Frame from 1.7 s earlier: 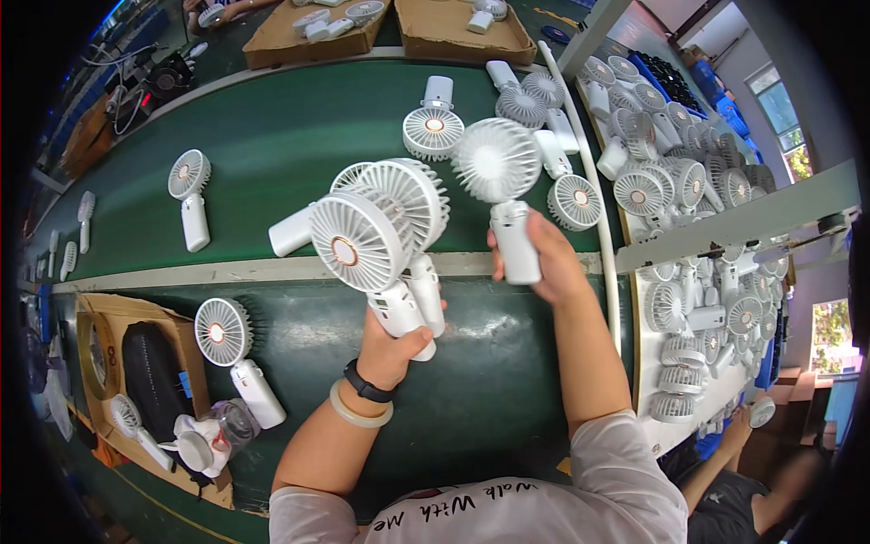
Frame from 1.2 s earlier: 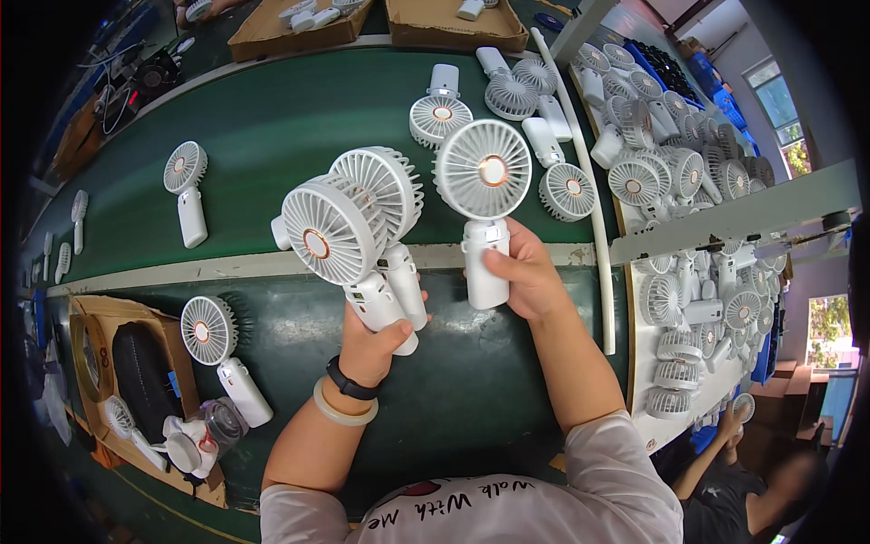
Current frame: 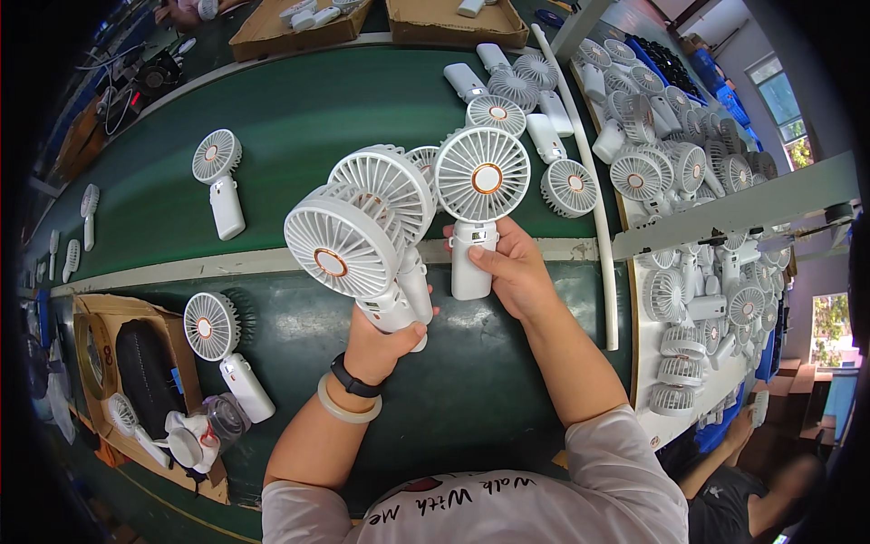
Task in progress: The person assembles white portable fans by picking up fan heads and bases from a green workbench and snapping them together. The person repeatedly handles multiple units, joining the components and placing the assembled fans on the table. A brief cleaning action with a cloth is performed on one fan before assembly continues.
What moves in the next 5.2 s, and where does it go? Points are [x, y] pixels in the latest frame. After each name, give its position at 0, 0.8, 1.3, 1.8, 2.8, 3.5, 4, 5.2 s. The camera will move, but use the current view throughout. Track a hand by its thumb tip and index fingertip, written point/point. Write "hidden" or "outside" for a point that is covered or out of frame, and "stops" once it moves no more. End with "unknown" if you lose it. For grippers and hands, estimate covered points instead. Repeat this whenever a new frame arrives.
white handheld fan: [356, 265] [394, 282] [422, 225] [402, 241] [412, 245] [408, 260] [474, 308] [250, 447]
white handheld fan: [394, 204] [412, 212] [460, 212] [439, 230] [455, 233] [481, 264] [724, 385] hidden
white handheld fan: [480, 204] [422, 159] [507, 217] [489, 232] [505, 243] [534, 307] [751, 394] hidden
left hand: [428, 326]/[402, 258] [442, 344]/[435, 275] [439, 314]/[414, 243] [438, 310]/[412, 254] [454, 330]/[416, 258] [425, 304]/[420, 273] [436, 343]/[459, 326] [283, 509]/[280, 432]
right hand: [470, 250]/[463, 220] [431, 319]/[423, 238] [549, 247]/[447, 235] [519, 274]/[428, 259] [539, 296]/[452, 260] [518, 367]/[496, 316] [742, 378]/[737, 375] [725, 305]/[728, 273]

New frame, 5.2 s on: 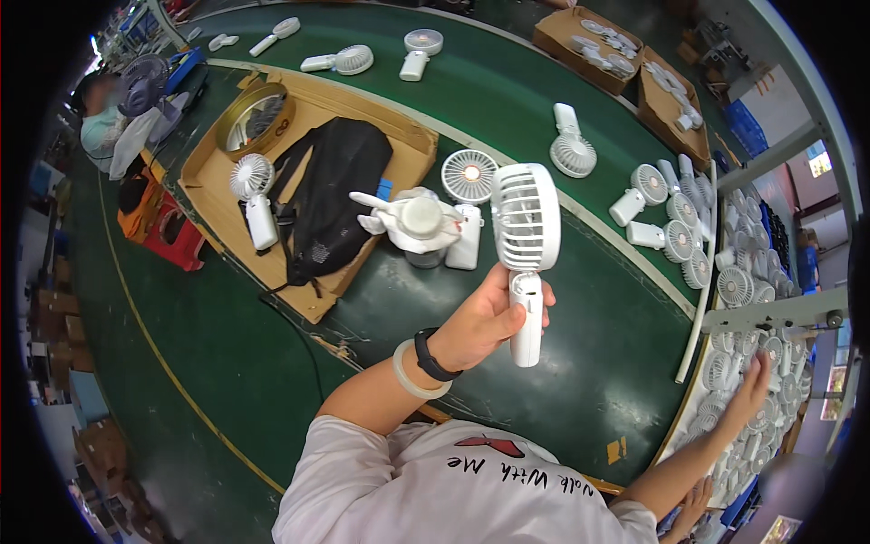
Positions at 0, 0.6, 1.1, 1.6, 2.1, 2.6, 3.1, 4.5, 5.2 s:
white handheld fan: [526, 252] [285, 265] [337, 291] [334, 301] [330, 285] [339, 291] [344, 320] [380, 283] [389, 309]
clear bottle with white cloth: [419, 228] [405, 220] [480, 246] [499, 257] [469, 285] [472, 295] [469, 289] [509, 296] [545, 302]
left hand: [523, 310]/[539, 262] [324, 295]/[320, 245] [393, 291]/[365, 245] [382, 286]/[375, 253] [369, 317]/[361, 264] [370, 313]/[369, 261] [391, 341]/[376, 283] [403, 303]/[417, 265] [425, 318]/[432, 283]
right hand: [756, 363]/[761, 350] [394, 258]/[409, 204] [454, 268]/[453, 242] [463, 275]/[458, 246] [474, 302]/[472, 271] [475, 307]/[470, 284] [480, 314]/[481, 279] [501, 317]/[509, 290] [501, 318]/[509, 298]

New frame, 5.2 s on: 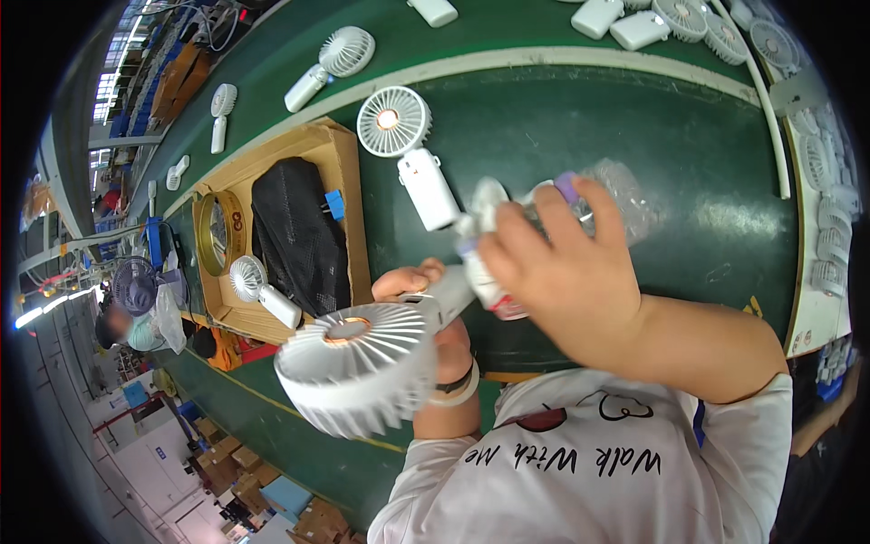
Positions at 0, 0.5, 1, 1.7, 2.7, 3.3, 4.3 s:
white handheld fan: [374, 354] [368, 353] [347, 272] [366, 268] [390, 219] [400, 209] hidden
clear bottle with white cloth: [544, 231] [546, 230] [507, 179] [494, 137] [494, 137] [494, 137] [508, 149]
left hand: [415, 339]/[409, 285] [418, 334]/[404, 280] [374, 319]/[391, 248] [397, 340]/[412, 243] [425, 314]/[448, 213] [417, 293]/[453, 195] [553, 186]/[466, 133]
right hand: [515, 268]/[509, 239] [504, 258]/[491, 233] [525, 224]/[519, 142] [507, 336]/[471, 281] [527, 324]/[487, 243] [560, 351]/[492, 246] outside

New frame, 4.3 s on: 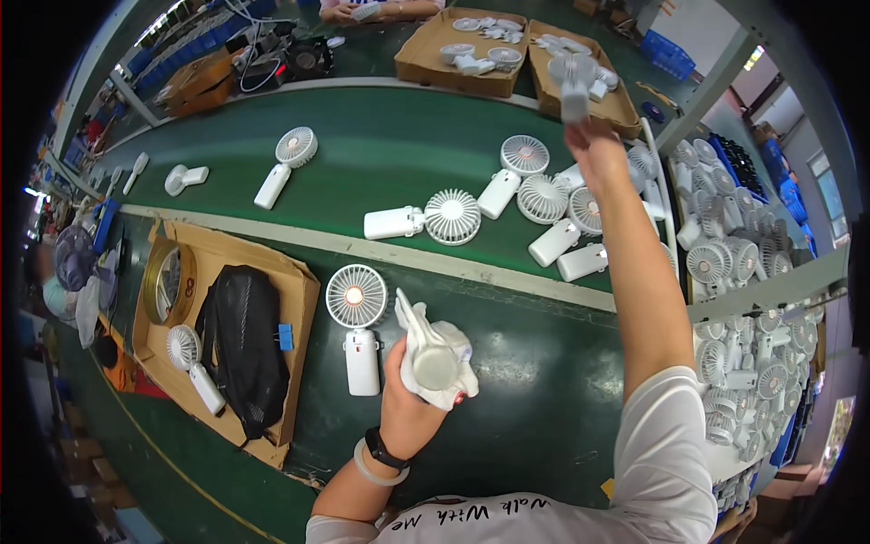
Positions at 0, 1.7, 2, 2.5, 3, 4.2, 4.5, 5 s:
clear bottle with white cloth: [435, 360] [299, 400] stops
white handheld fan: [430, 218] [479, 304] [442, 308] [445, 302] [442, 297] [435, 312] [432, 313] [418, 311]
white handheld fan: [514, 170] [514, 170] [522, 162] [525, 177] [559, 270] [480, 291] [470, 285] [455, 281]
white handheld fan: [546, 194] [546, 194] [546, 194] [546, 194] [546, 194] [546, 194] [494, 185] [500, 208]
left hand: [460, 391]/[408, 337] [487, 342]/[486, 312] [470, 337]/[459, 306] [467, 331]/[454, 297] [468, 331]/[453, 297] [469, 366]/[477, 314] [470, 367]/[475, 317] [461, 359]/[461, 308]
right hand: [574, 123]/[572, 120] [557, 279]/[554, 257] [466, 195]/[476, 174] [554, 219]/[532, 192] [582, 308]/[533, 296] [526, 272]/[535, 235] [470, 233]/[482, 190] [524, 232]/[505, 226]

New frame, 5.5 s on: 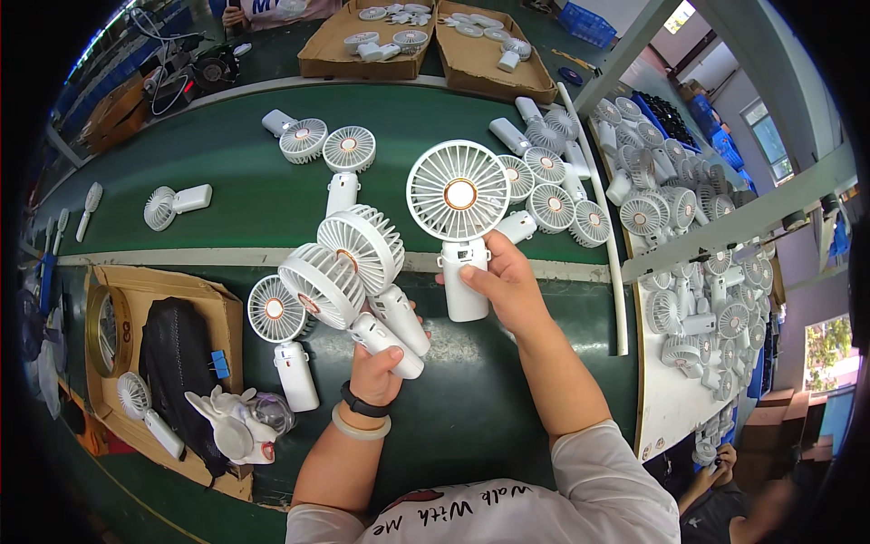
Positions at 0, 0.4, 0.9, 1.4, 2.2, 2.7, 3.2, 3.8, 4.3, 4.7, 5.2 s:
white handheld fan: [343, 305] [342, 302] [343, 298] [340, 301] [449, 296] [603, 329] [693, 404] [684, 396] stops
white handheld fan: [375, 269] [372, 270] [373, 267] [375, 281] [501, 305] [629, 348] [700, 386] [691, 378] stops
white handheld fan: [461, 220] [461, 225] [471, 233] [498, 249] [549, 318] [657, 371] [714, 369] [697, 355] stops
white handheld fan: [347, 166] [347, 166] [347, 166] [347, 166] [347, 166] [465, 173] [445, 177] [540, 246] [495, 242] [452, 221] [462, 229]
white handheld fan: [540, 214] [540, 214] [540, 214] [540, 214] [540, 214] [540, 214] [540, 214] [540, 214] [542, 214] [543, 375] [524, 410]
left hand: [400, 351]/[382, 289] [397, 347]/[377, 286] [393, 346]/[384, 288] [372, 361]/[406, 290] [450, 451]/[438, 437] [457, 223]/[417, 192] [407, 206]/[391, 182] [447, 278]/[498, 271] [477, 296]/[465, 259] [461, 287]/[446, 246] [464, 291]/[447, 255]
right hand: [462, 272]/[457, 232] [458, 274]/[454, 235] [474, 284]/[464, 238] [520, 283]/[465, 263] [577, 354]/[483, 322] [651, 421]/[610, 355] [672, 429]/[703, 397] [710, 412]/[722, 390] [532, 236]/[519, 223] [527, 409]/[512, 399] [471, 239]/[484, 221]

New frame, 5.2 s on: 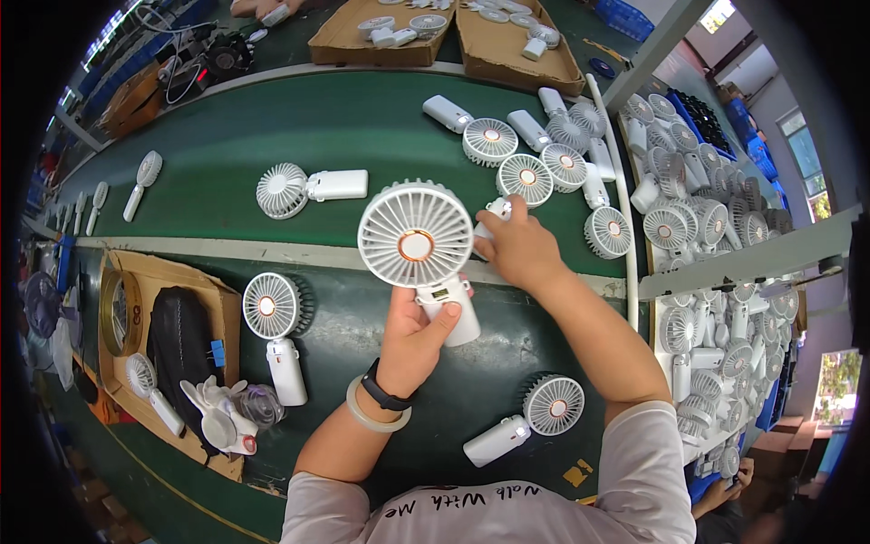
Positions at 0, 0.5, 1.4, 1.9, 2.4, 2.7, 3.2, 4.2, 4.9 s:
white handheld fan: [421, 258] [432, 257] [394, 270] [398, 269] [399, 274] [425, 272] [446, 252] [403, 271] [394, 279]
white handheld fan: [515, 193] [562, 223] [518, 240] [523, 244] [528, 233] [485, 232] [457, 204] [440, 234] [451, 263]
white handheld fan: [307, 189] [307, 189] [307, 189] [307, 189] [307, 189] [307, 189] [307, 189] [536, 241] [497, 248]
left hand: [456, 303]/[442, 262] [479, 315]/[457, 275] [460, 326]/[443, 292] [460, 328]/[445, 293] [459, 329]/[446, 295] [475, 331]/[467, 265] [475, 318]/[454, 254] [459, 333]/[446, 268] [427, 347]/[460, 278]
right hand: [478, 241]/[493, 222] [589, 258]/[546, 235] [505, 279]/[505, 244] [519, 292]/[517, 243] [570, 255]/[508, 242] [492, 285]/[506, 242] [483, 198]/[476, 163] [511, 280]/[509, 250] [517, 302]/[496, 267]

